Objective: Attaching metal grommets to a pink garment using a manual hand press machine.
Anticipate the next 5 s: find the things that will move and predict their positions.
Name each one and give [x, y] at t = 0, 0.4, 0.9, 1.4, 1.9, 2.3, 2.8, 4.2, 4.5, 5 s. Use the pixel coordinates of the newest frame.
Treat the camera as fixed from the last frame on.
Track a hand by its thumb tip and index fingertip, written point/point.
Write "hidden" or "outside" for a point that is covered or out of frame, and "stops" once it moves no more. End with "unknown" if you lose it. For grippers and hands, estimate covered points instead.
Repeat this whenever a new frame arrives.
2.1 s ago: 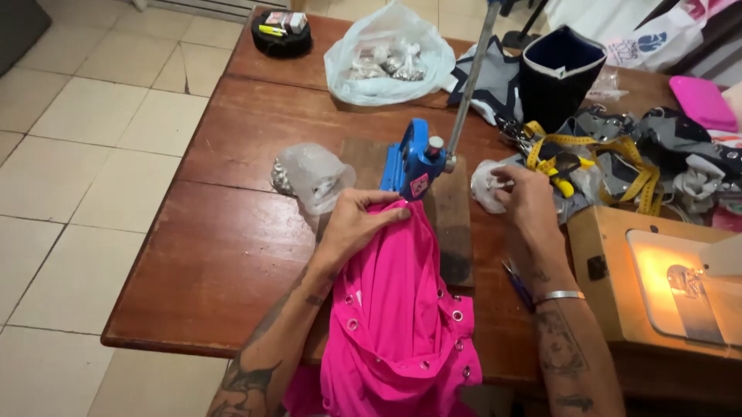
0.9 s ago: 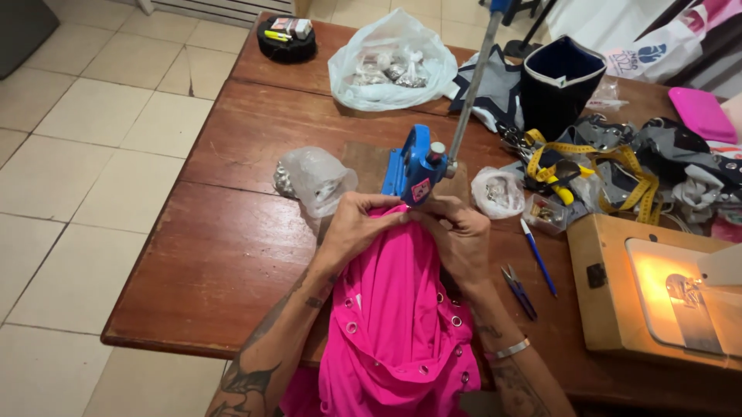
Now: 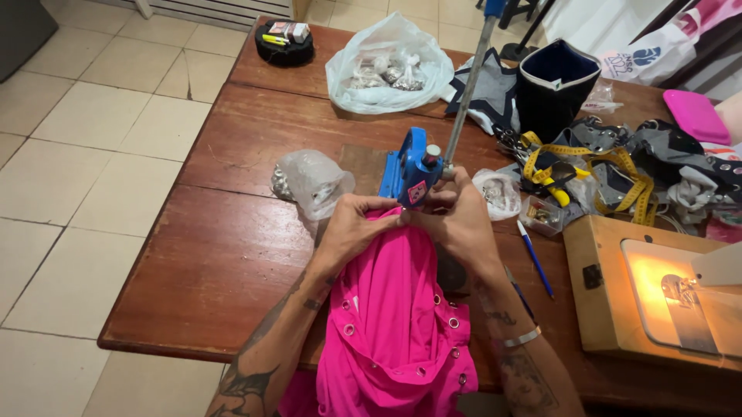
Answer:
pink garment: [394, 324] [393, 323] [391, 322] [391, 324] [388, 324] [394, 330] [397, 357] [369, 323] [402, 355] [397, 330]
metal lever of the blue hand press: [472, 83] [472, 83] [472, 83] [472, 83] [470, 82] [487, 128] [477, 229] [444, 245] [461, 226] [467, 80]
left hand: [405, 223]/[404, 206] [406, 227]/[405, 207] [405, 226]/[404, 207] [403, 229]/[401, 200] outside outside/[605, 33] [528, 310]/[522, 320] [455, 372]/[447, 368] [515, 270]/[502, 296] outside
right hand: [392, 216]/[428, 185] [391, 216]/[418, 187] [386, 217]/[419, 179] [392, 217]/[421, 177] [404, 222]/[425, 159] [406, 216]/[438, 185] [423, 208]/[436, 183] [405, 220]/[430, 190] [424, 215]/[440, 182] [404, 219]/[431, 187]

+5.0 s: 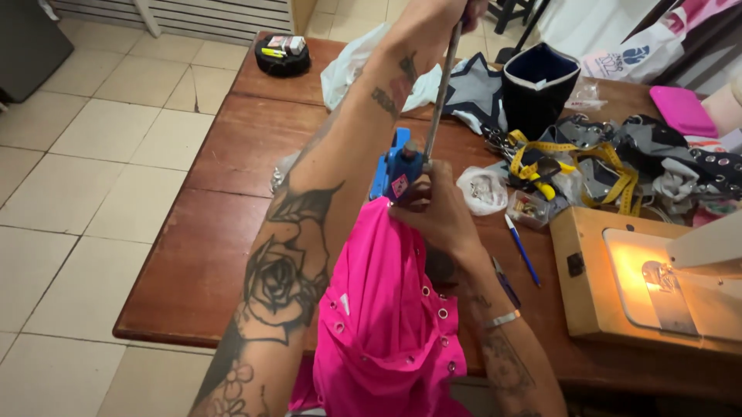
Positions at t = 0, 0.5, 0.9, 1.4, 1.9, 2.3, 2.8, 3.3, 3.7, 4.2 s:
pink garment: [386, 313] [388, 309] [387, 313] [387, 322] [396, 363] [398, 362] [402, 346] [405, 341] [400, 339] [401, 335]
metal lever of the blue hand press: [445, 81] [438, 126] stops
dark blue thread snips: [507, 285] [507, 285] [507, 285] [507, 285] [507, 285] [507, 285] [507, 285] [499, 269] [445, 253] [458, 252]
left hand: outside/[467, 1] [364, 195]/[369, 179] [378, 198]/[377, 202] [378, 209]/[378, 212] [372, 280]/[369, 277] [379, 256]/[375, 260] [378, 256]/[370, 250] [374, 257]/[374, 253] [375, 258]/[373, 256] [392, 261]/[372, 248]
right hand: [392, 210]/[415, 180] [406, 209]/[418, 184] [409, 204]/[406, 207] [408, 214]/[406, 215] [435, 260]/[435, 273] [443, 254]/[440, 267] [451, 256]/[457, 253] [510, 276]/[510, 272] [416, 263]/[428, 242] [447, 257]/[446, 250]

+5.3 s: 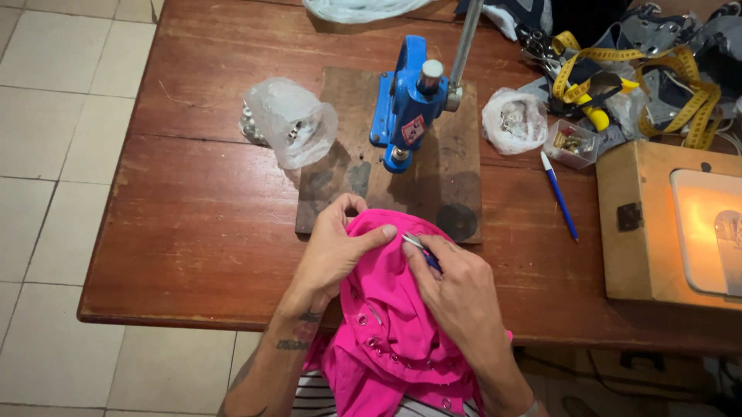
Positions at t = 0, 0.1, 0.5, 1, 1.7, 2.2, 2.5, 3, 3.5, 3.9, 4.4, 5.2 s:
pink garment: [397, 315] [397, 313] [396, 315] [395, 317] [391, 316] [391, 318] [395, 320] [393, 319] [405, 318] [413, 327] [381, 351] [375, 362]
dark blue thread snips: [425, 253] [424, 252] [422, 253] [426, 256] [418, 253] [414, 252] [434, 255] [422, 254] [524, 218] [533, 223] stops
left hand: [393, 228]/[366, 219] [393, 228]/[365, 218] [392, 228]/[365, 220] [393, 231]/[365, 221] [389, 228]/[366, 219] [389, 230]/[365, 219] [388, 229]/[362, 222] [388, 231]/[360, 225] [387, 234]/[363, 223] [391, 258]/[367, 238] [386, 293]/[381, 271] [387, 289]/[376, 268]
right hand: [406, 250]/[410, 242] [405, 250]/[410, 242] [405, 249]/[408, 246] [405, 251]/[408, 252] [397, 255]/[403, 238] [398, 252]/[400, 238] [413, 251]/[419, 242] [404, 254]/[406, 237] [513, 221]/[526, 200] [518, 161]/[514, 153] [306, 144]/[300, 142] [276, 116]/[277, 88]

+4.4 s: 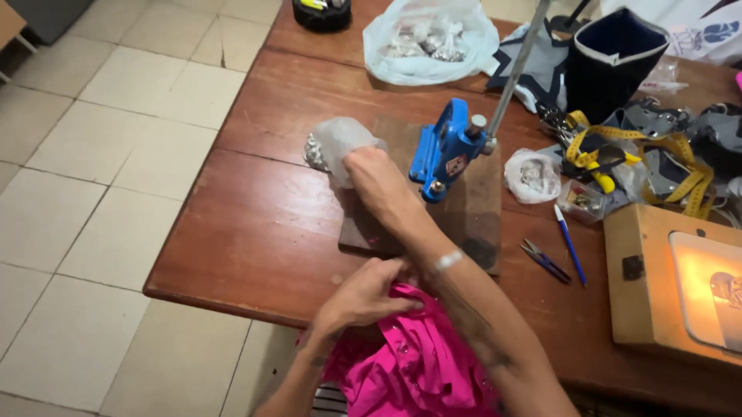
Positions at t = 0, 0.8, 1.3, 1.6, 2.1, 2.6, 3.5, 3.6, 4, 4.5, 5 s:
pink garment: [408, 359] [401, 369] [408, 363] [402, 373] [411, 365] [428, 361] [427, 355] [423, 356] [427, 330] [422, 306] [423, 292]
left hand: [416, 307]/[413, 287] [417, 303]/[409, 285] [412, 299]/[400, 286] [422, 304]/[404, 295] [414, 306]/[404, 296] [420, 309]/[416, 292] [424, 288]/[414, 271] [429, 280]/[416, 264] [423, 231]/[422, 216] [426, 195]/[420, 188] [425, 172]/[429, 163]
right hand: [352, 179]/[347, 177] [331, 153]/[335, 131] [330, 158]/[342, 149] [327, 151]/[340, 149] [341, 155]/[345, 158] [444, 207]/[452, 201] [447, 266]/[440, 252] [445, 276]/[436, 271] [473, 230]/[462, 242] [456, 184]/[450, 189] [448, 169]/[445, 177]

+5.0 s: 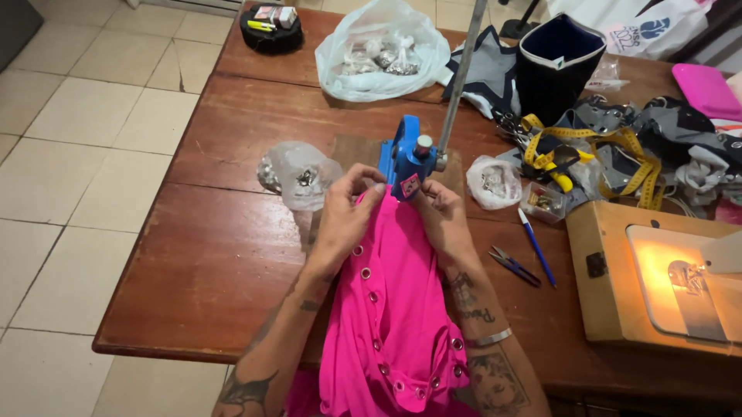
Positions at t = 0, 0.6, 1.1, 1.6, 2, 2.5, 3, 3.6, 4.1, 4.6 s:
left hand: [384, 189]/[388, 180] [396, 210]/[395, 191] [400, 213]/[396, 193] [405, 217]/[401, 191] [405, 220]/[400, 193] [409, 216]/[404, 194] [402, 213]/[401, 196] stops
right hand: [407, 184]/[406, 192] [400, 187]/[400, 193] [400, 188]/[401, 191] [401, 190]/[401, 195] [401, 192]/[401, 196] [399, 191]/[398, 193] [393, 186]/[395, 195] [402, 189]/[402, 196] [412, 191]/[411, 192] [484, 190]/[483, 181]

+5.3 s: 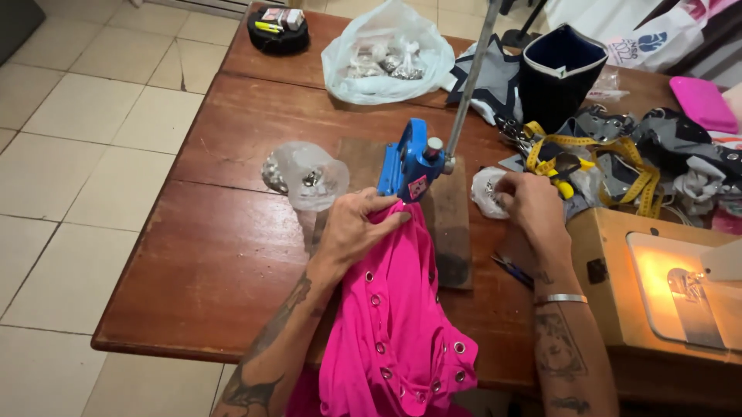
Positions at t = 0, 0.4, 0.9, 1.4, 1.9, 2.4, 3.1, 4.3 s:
pink garment: [395, 319] [395, 319] [395, 319] [396, 320] [393, 318] [398, 324] [402, 361] [394, 371]
metal lever of the blue hand press: [474, 72] [474, 72] [474, 72] [474, 72] [474, 72] [475, 76] [493, 219] [444, 226]
left hand: [407, 216]/[406, 199] [404, 216]/[404, 198] [402, 217]/[404, 199] [404, 216]/[406, 198] [402, 221]/[405, 195] outside [550, 322]/[534, 323] [469, 348]/[452, 369]
right hand: [502, 201]/[499, 189] [467, 195]/[464, 191] [406, 213]/[410, 205] [394, 210]/[404, 203] [396, 216]/[403, 201] [405, 208]/[404, 206] [404, 219]/[410, 210] [404, 213]/[416, 204]

